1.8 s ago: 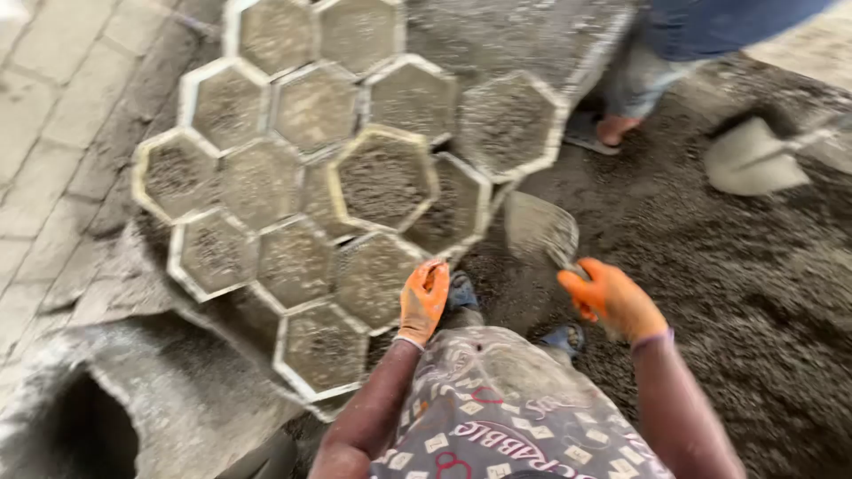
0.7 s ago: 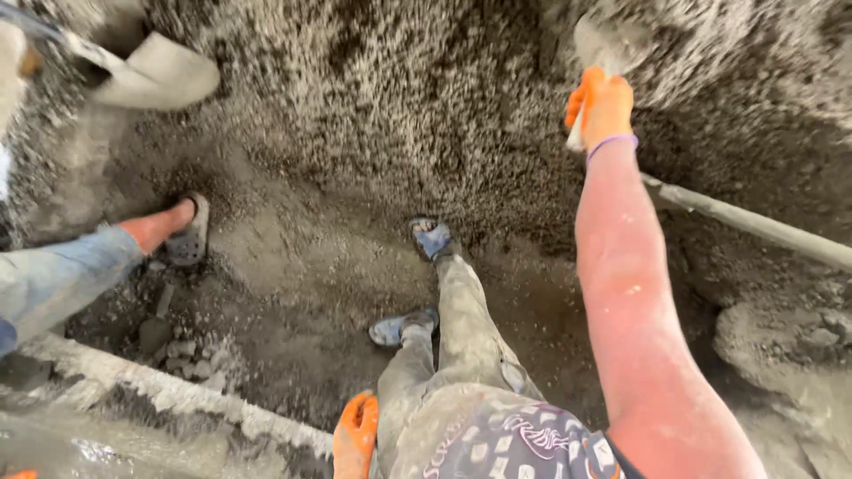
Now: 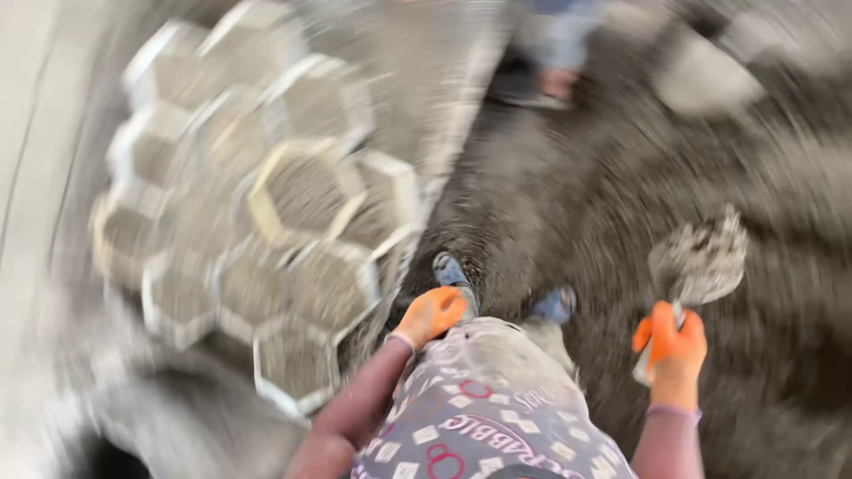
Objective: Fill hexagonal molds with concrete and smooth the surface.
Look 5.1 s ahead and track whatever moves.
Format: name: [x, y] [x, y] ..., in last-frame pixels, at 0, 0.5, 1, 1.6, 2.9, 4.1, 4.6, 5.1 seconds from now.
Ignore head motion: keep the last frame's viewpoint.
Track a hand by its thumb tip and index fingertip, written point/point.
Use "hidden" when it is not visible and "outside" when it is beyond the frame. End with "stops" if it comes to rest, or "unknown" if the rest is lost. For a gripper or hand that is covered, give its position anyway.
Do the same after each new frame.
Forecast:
pointed metal trowel: [698, 266] [353, 142] [265, 176] [262, 189] [280, 119] outside outside outside
cream hexagonal mold: [306, 196] [306, 196] [306, 196] [306, 196] [274, 152] outside stops
left hand: [462, 305]/[460, 295] [343, 276]/[345, 270] [285, 262]/[285, 257] [251, 225]/[252, 221] [273, 198]/[277, 212] outside outside outside
right hand: [661, 307]/[661, 311] [381, 186]/[400, 173] [287, 205]/[305, 211] [287, 212]/[310, 210] [321, 139]/[327, 135] [454, 9]/outside [458, 10]/outside [448, 5]/outside

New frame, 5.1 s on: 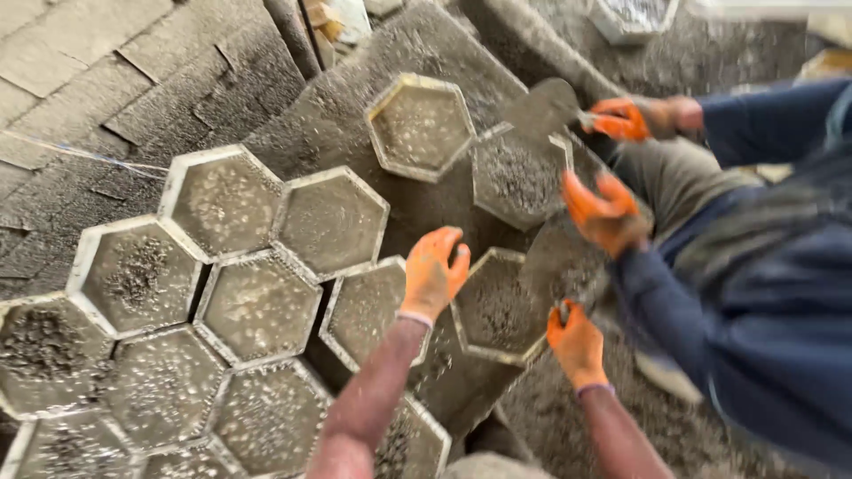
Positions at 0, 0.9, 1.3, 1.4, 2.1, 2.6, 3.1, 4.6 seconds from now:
pointed metal trowel: [556, 266] [533, 368] [534, 382] [533, 393] [534, 446] outside outside [462, 370]
white hexagonal mold: [406, 446] [406, 446] [406, 446] [406, 446] [406, 446] [406, 446] [406, 446] [389, 401]
left hand: [463, 247]/[457, 233] [408, 450]/[407, 437] [393, 471]/[391, 456] [390, 474]/[388, 459] outside/[405, 476] outside outside [346, 375]/[354, 362]
right hand: [552, 309]/[564, 301] [537, 423]/[550, 415] [536, 439]/[549, 433] [533, 449]/[545, 443] outside outside outside [436, 414]/[445, 407]

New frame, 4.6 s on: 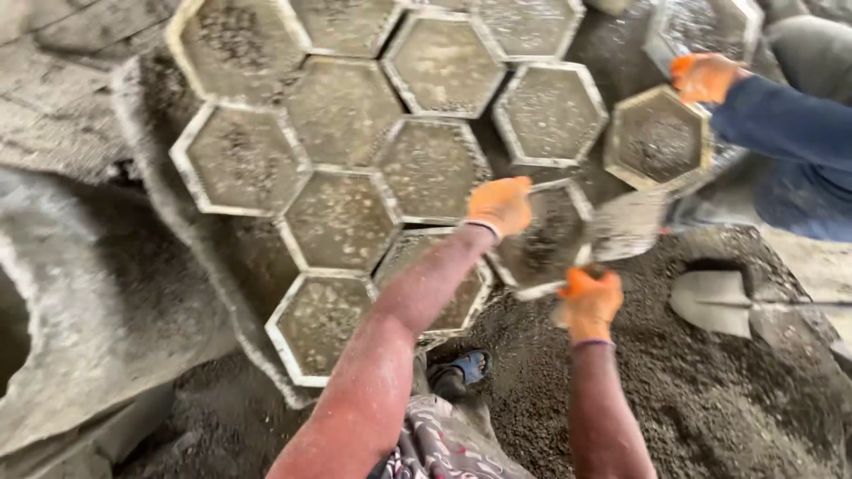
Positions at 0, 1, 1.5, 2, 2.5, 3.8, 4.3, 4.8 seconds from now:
pointed metal trowel: [623, 229] [598, 292] outside outside outside [572, 273] [575, 301] [534, 181]
white hexagonal mold: [539, 239] [479, 193] stops
left hand: [520, 199]/[524, 192] [439, 157]/[433, 139] [460, 477]/[463, 460] [406, 461]/[406, 446] [432, 452]/[431, 434] [438, 335]/[439, 321] [455, 297]/[450, 283] [442, 293]/[439, 279]
right hand: [580, 262]/[587, 261] [569, 328]/[565, 332] outside outside outside [565, 331]/[561, 329] [572, 355]/[571, 375] [549, 224]/[560, 226]

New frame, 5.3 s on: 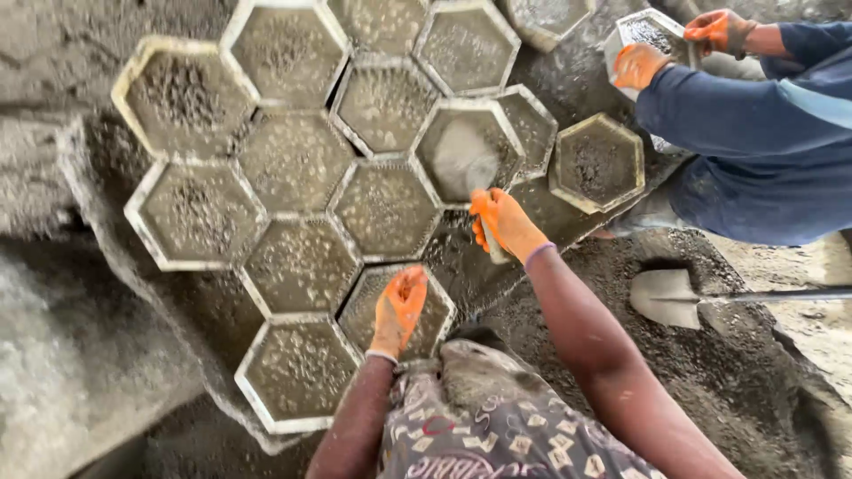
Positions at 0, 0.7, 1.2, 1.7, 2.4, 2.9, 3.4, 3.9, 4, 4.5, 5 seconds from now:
pointed metal trowel: [466, 162] [473, 165] [453, 164] [552, 244] [511, 228] [491, 229] [487, 237] [498, 234] [502, 239] [506, 232] [557, 338]
white hexagonal mold: [466, 152] [466, 152] [466, 152] [495, 130] [492, 65] stops
white hexagonal mold: [379, 19] [379, 19] [379, 19] [379, 19] [379, 19] [379, 19] [379, 19] outside outside [351, 99] [411, 197]
left hand: [422, 282]/[420, 271] [417, 268]/[413, 255] [425, 208]/[411, 202] [453, 170]/[449, 177] [460, 236]/[440, 230] [379, 212]/[374, 204] outside outside outside [326, 162]/[322, 163] [382, 242]/[384, 254]
right hand: [480, 198]/[481, 212] [483, 209]/[481, 215] [464, 213]/[466, 226] [566, 288]/[555, 297] [540, 275]/[536, 278] [505, 275]/[508, 279] [491, 277]/[498, 274] [500, 274]/[509, 273] [502, 274]/[512, 273] [503, 272]/[512, 272] [536, 375]/[535, 378]

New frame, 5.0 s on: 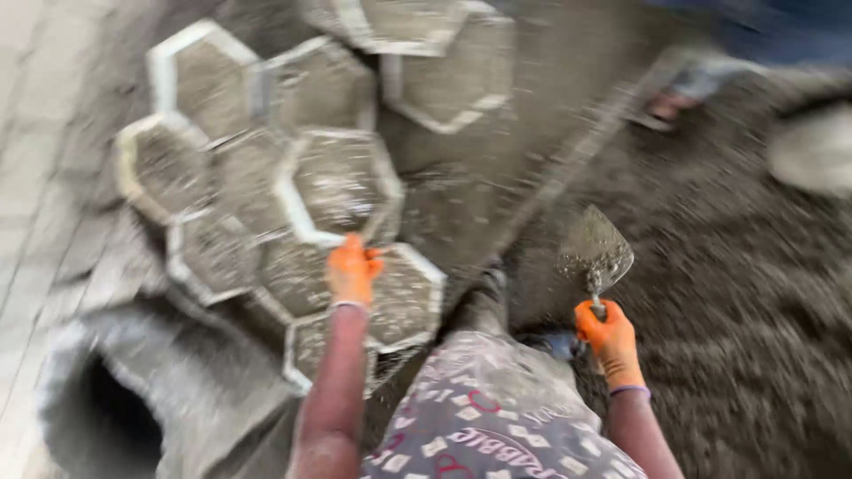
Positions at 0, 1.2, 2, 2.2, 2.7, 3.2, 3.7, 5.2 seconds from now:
pointed metal trowel: [595, 255] outside [605, 229] [508, 159] outside [429, 37] [327, 107] hidden
white hexagonal mold: [338, 186] hidden [284, 100] [284, 100] [284, 100] [290, 81] [303, 139] [346, 180]
right hand: [579, 306]/[583, 307] outside [587, 297]/[590, 297] [518, 242]/[525, 241] [415, 64]/[445, 50] [453, 104]/[469, 102] [373, 144]/[388, 131] [323, 161]/[353, 147]

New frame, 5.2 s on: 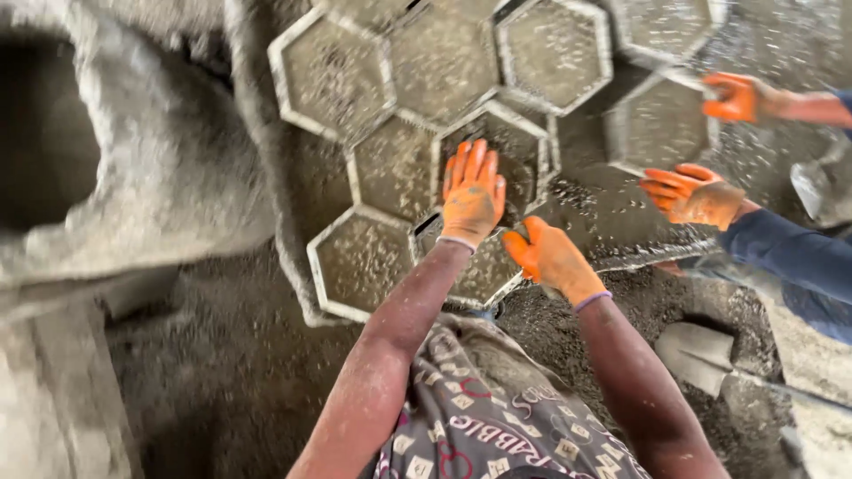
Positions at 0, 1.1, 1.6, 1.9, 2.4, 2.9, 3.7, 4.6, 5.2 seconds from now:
pointed metal trowel: hidden [540, 368] [568, 455] outside outside [504, 235] [570, 205] [736, 172] [641, 246]
white hexagonal mold: [493, 162] [493, 162] [493, 162] [493, 162] [493, 162] [493, 162] [461, 230] [615, 221] [615, 221]
white hexagonal mold: [554, 51] [554, 51] [554, 51] [554, 51] [554, 51] [554, 51] [554, 51] [554, 51] [553, 117]
left hand: [499, 178]/[492, 152] [547, 374]/[550, 349] outside/[592, 463] [575, 475]/[579, 450] [531, 386]/[528, 368] [400, 234]/[391, 215] [431, 202]/[423, 199] [601, 195]/[599, 185] [519, 119]/[506, 118]
right hand: [503, 237]/[521, 244] [533, 416]/[529, 409] outside outside outside [516, 295]/[510, 297] [539, 267]/[540, 259] [706, 222]/[714, 223] [635, 301]/[628, 297]

